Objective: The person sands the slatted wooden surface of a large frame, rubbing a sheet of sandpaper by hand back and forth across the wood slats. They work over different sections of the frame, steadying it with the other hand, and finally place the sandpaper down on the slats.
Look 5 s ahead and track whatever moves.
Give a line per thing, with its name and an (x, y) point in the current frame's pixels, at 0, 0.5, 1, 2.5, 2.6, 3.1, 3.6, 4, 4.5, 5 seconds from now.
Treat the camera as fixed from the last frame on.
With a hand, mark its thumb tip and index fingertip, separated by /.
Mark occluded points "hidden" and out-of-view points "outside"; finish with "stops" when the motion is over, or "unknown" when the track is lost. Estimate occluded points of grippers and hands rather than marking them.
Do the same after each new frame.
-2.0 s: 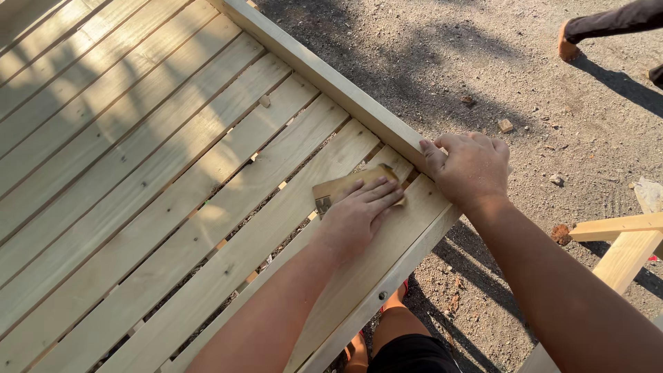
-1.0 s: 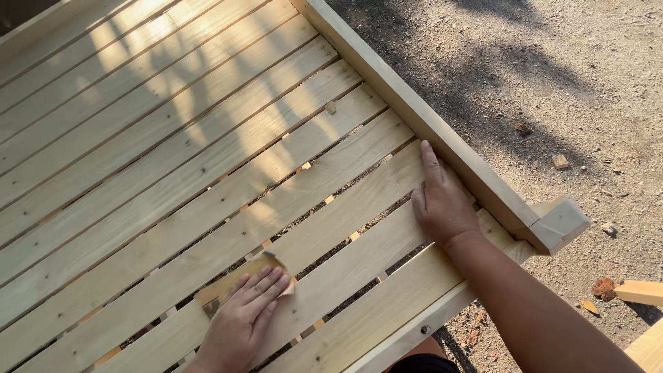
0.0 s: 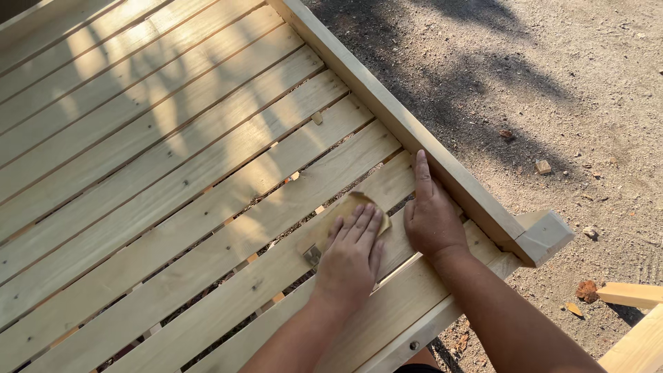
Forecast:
tan sheet of sandpaper: (344, 228) (347, 230) (345, 229) (335, 240) (339, 203) (334, 201) (164, 346) (369, 204) (179, 316) (163, 279)
left hand: (381, 241)/(377, 210) (390, 246)/(379, 209) (387, 240)/(380, 208) (379, 241)/(372, 212) (381, 205)/(375, 180) (377, 199)/(367, 173) (202, 313)/(190, 287) (408, 215)/(405, 189) (219, 296)/(201, 272) (193, 259)/(184, 235)
right hand: (413, 201)/(424, 148) (407, 198)/(419, 150) (392, 195)/(403, 159) (392, 191)/(394, 158) (395, 189)/(396, 157) (398, 189)/(399, 157) (399, 183)/(400, 152) (420, 159)/(409, 142) (359, 160)/(356, 137) (362, 155)/(366, 128)

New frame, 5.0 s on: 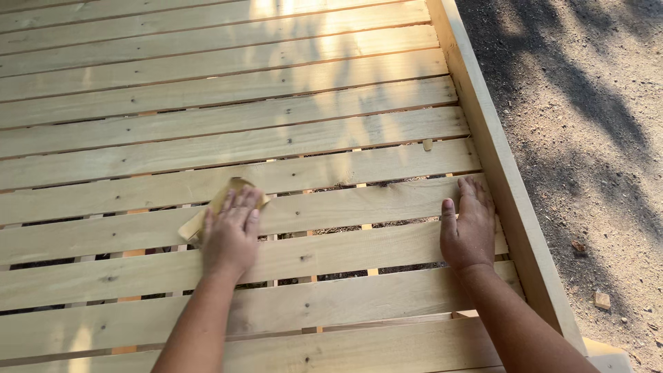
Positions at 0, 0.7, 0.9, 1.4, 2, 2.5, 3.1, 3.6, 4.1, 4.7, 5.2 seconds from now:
tan sheet of sandpaper: (223, 210) (324, 226) (365, 175) (380, 166) (383, 170) (387, 174) (380, 167) (364, 239) (366, 184) (318, 182) (329, 165)
left hand: (257, 208)/(259, 184) (361, 248)/(370, 223) (401, 199)/(404, 175) (416, 187)/(420, 162) (420, 199)/(423, 170) (273, 169)/(251, 141) (272, 172)/(244, 145) stops
right hand: (447, 200)/(463, 178) (438, 205)/(461, 181) (438, 204)/(463, 179) (437, 207)/(463, 183) (440, 207)/(464, 183) (419, 214)/(453, 173) (384, 200)/(389, 197) (352, 271)/(352, 235) (348, 216)/(350, 176) (313, 213)/(307, 185) (325, 197)/(316, 161)

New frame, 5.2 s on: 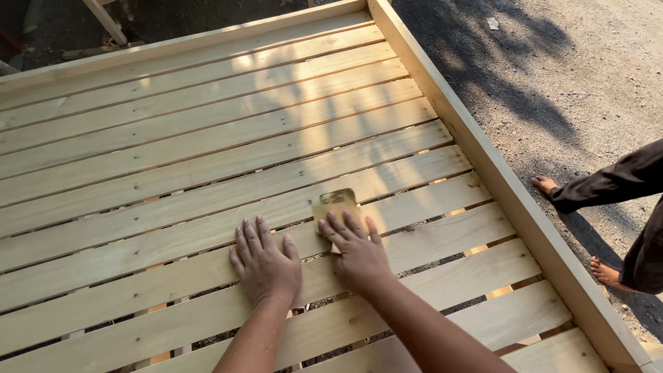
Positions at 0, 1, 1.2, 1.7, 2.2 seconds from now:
tan sheet of sandpaper: (338, 216) (353, 195) (233, 242) (310, 203) (245, 257)
left hand: (286, 234)/(254, 212) (154, 331)/(113, 319) (159, 330)/(117, 318) (160, 327)/(120, 311) (196, 310)/(151, 281)
right hand: (339, 248)/(323, 213) (338, 219)/(328, 189) (236, 279)/(214, 248) (307, 235)/(290, 197) (243, 279)/(250, 219)

